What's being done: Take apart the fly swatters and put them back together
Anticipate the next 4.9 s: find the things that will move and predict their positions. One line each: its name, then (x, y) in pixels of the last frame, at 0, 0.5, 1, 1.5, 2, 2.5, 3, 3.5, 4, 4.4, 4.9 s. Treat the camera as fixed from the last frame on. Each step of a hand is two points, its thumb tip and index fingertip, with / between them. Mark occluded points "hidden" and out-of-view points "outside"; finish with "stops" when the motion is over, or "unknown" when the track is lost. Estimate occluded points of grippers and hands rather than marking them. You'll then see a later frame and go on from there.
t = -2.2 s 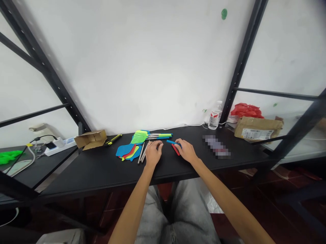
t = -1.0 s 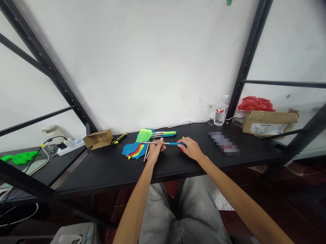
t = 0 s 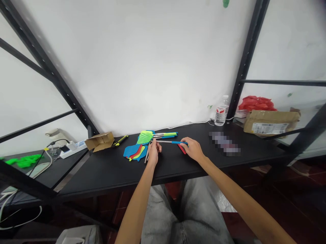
blue swatter handle: (179, 142) (179, 144) (179, 144) (175, 141) (174, 143) (181, 148) stops
blue swatter head: (130, 150) (130, 150) (130, 150) (130, 150) (130, 150) (130, 150) (131, 150) (130, 145) (146, 134) (153, 143) (153, 147)
left hand: (154, 138)/(158, 146) (159, 139)/(161, 147) (160, 139)/(162, 147) (155, 138)/(158, 147) (156, 139)/(159, 147) (163, 143)/(166, 150) (136, 153)/(132, 155) (131, 149)/(130, 151) (145, 141)/(144, 139) (156, 148)/(150, 139) (159, 151)/(159, 145)
right hand: (182, 143)/(181, 143) (181, 144)/(181, 144) (180, 145)/(179, 143) (182, 143)/(181, 145) (181, 143)/(184, 149) (177, 149)/(179, 150) (177, 150)/(179, 150) (177, 149)/(180, 151) (177, 149)/(179, 150) (178, 150)/(179, 149) (180, 146)/(179, 144)

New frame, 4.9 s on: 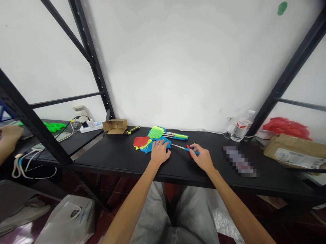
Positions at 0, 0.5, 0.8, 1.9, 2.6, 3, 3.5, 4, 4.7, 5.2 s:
blue swatter handle: (192, 151) (195, 149) (195, 150) (195, 150) (193, 150) (195, 148) (196, 150) (193, 150) (177, 131) (176, 133)
metal rod: (178, 146) (179, 145) (179, 146) (180, 147) (177, 146) (178, 145) (180, 147) (178, 145) (165, 129) (164, 133)
blue swatter head: (164, 143) (163, 142) (163, 141) (163, 143) (160, 143) (159, 143) (161, 143) (162, 142) (148, 128) (149, 132)
left hand: (167, 149)/(169, 143) (166, 147)/(167, 144) (166, 147)/(167, 143) (168, 147)/(168, 146) (168, 147)/(166, 140) (164, 144)/(167, 142) (164, 146)/(171, 143) (163, 145)/(170, 142) (154, 130)/(158, 127) (156, 135)/(156, 130)

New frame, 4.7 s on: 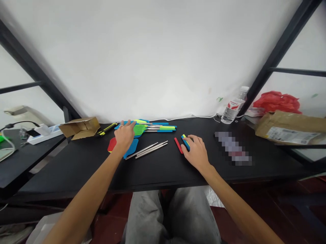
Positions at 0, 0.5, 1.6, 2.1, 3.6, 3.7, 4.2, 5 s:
blue swatter head: (124, 126) (127, 130) (127, 137) stops
blue swatter handle: (185, 143) (185, 143) (181, 143) (175, 162) (166, 147) (165, 145) (171, 134) (170, 135)
metal rod: hidden hidden hidden hidden hidden hidden (149, 139) (142, 136)
yellow swatter handle: (185, 138) (185, 143) (184, 144) (177, 140) (176, 139) (176, 140) (173, 143) (173, 143)
left hand: (131, 128)/(136, 123) (136, 133)/(136, 126) (147, 146)/(148, 145) (149, 146)/(150, 145) (165, 149)/(166, 145) (164, 148)/(164, 144) (154, 142)/(151, 139) (143, 137)/(144, 139)
right hand: (184, 145)/(183, 140) (185, 145)/(181, 140) (184, 145)/(182, 141) (182, 142)/(179, 139) (178, 140)/(177, 138) (177, 142)/(175, 137) (174, 139)/(174, 138) (175, 138)/(173, 136)

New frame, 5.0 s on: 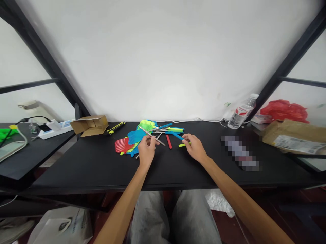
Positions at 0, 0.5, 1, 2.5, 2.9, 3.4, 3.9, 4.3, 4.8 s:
blue swatter handle: (178, 136) (176, 137) (177, 138) (176, 145) (178, 139) (179, 139) (181, 137) (182, 139) (182, 144)
metal rod: (152, 136) (151, 138) (152, 139) (160, 145) (164, 136) (166, 134) (169, 131) (168, 135) (166, 141)
blue swatter head: (134, 151) (134, 151) (134, 151) (134, 151) (136, 148) (129, 145) (160, 120) (151, 128) (143, 129)
left hand: (155, 137)/(154, 139) (152, 136)/(152, 137) (152, 136)/(153, 138) (166, 145)/(165, 143) (131, 158)/(129, 155) (123, 153)/(122, 157) (150, 129)/(145, 124) (153, 136)/(151, 136) (152, 134)/(150, 136)
right hand: (184, 140)/(182, 138) (184, 139)/(180, 138) (185, 139)/(181, 137) (178, 148)/(176, 146) (182, 144)/(180, 143) (183, 143)/(181, 143) (183, 141)/(182, 142) (183, 143)/(182, 144) (183, 146)/(183, 149)

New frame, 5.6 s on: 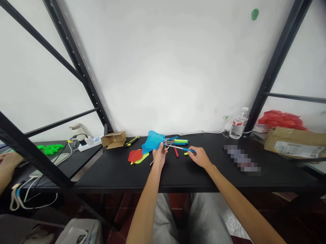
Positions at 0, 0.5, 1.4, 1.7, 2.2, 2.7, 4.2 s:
blue swatter handle: (190, 150) (189, 150) (181, 148) (181, 148) (182, 148) (184, 147) (176, 142)
metal rod: (175, 146) (175, 146) (167, 145) (167, 145) (169, 144) (170, 144) (166, 141)
blue swatter head: (155, 140) (156, 140) (147, 141) (147, 141) (149, 141) (151, 140) (150, 138)
left hand: (163, 142)/(163, 143) (165, 142)/(166, 142) (156, 142)/(157, 142) (157, 141)/(158, 141) (160, 141)/(161, 141) (162, 142)/(163, 141) (176, 148)/(177, 148)
right hand: (189, 151)/(189, 154) (189, 151)/(188, 152) (188, 151)/(187, 149) (188, 150)/(187, 150) (190, 148)/(191, 154) (192, 145)/(191, 154) (179, 139)/(179, 140)

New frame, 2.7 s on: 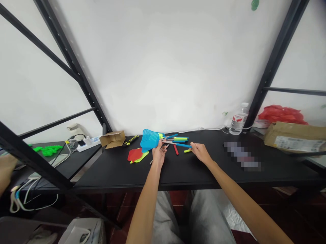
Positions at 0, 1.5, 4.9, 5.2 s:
blue swatter handle: (183, 145) (177, 140) (180, 141) (180, 141)
metal rod: hidden (158, 156) (166, 154) (165, 154)
left hand: (161, 140)/(162, 139) (175, 146)/(176, 146) (169, 151)/(169, 148) (168, 150)/(169, 149)
right hand: (191, 143)/(191, 152) (178, 137)/(178, 138) unknown

